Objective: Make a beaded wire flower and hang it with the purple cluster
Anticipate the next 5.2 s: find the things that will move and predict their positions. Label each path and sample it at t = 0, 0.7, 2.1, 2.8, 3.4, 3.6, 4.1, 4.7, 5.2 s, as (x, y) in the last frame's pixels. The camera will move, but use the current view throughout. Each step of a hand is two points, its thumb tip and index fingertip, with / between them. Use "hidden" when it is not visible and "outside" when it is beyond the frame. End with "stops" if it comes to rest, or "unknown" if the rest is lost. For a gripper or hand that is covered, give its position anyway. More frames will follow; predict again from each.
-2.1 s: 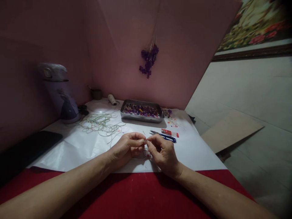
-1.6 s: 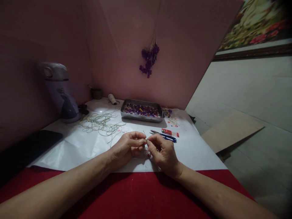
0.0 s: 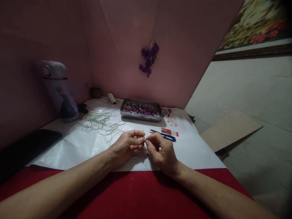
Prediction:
left hand: (147, 141)/(143, 135) (146, 142)/(148, 141) (143, 151)/(146, 154) (149, 136)/(142, 141) (148, 149)/(148, 151) (145, 140)/(145, 142) (145, 134)/(141, 141) (141, 130)/(140, 133) (145, 137)/(146, 135)
right hand: (148, 142)/(147, 144) (154, 133)/(152, 135) (153, 133)/(153, 136) (149, 136)/(148, 133) (150, 132)/(150, 136) (148, 135)/(150, 140) (146, 141)/(147, 145) (148, 140)/(148, 143) (149, 139)/(148, 142)

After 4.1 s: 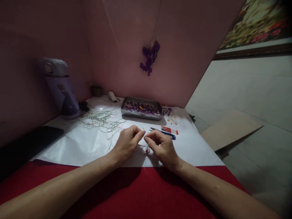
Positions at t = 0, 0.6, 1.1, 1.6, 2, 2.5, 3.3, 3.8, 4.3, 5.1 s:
left hand: (146, 131)/(141, 138) (141, 127)/(140, 131) (146, 134)/(147, 132) (146, 135)/(146, 134) (146, 136)/(146, 134) stops

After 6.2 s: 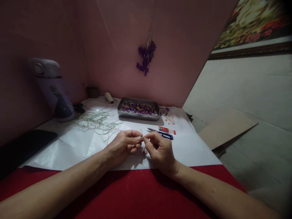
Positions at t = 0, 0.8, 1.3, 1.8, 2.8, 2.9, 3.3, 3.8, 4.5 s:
left hand: (145, 139)/(142, 138) (145, 138)/(142, 137) (144, 139)/(141, 134) (143, 139)/(141, 132) (143, 139)/(141, 133) (143, 139)/(141, 133) (143, 139)/(140, 132) (144, 139)/(140, 133) (145, 136)/(142, 140)

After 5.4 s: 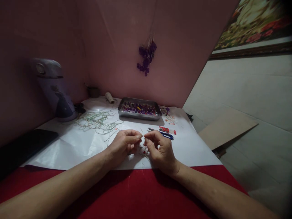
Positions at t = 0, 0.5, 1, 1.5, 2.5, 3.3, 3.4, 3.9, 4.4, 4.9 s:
right hand: (147, 139)/(144, 139) (148, 138)/(147, 136) (145, 137)/(145, 139) (145, 139)/(143, 141) (145, 138)/(145, 142) (147, 140)/(147, 143) stops

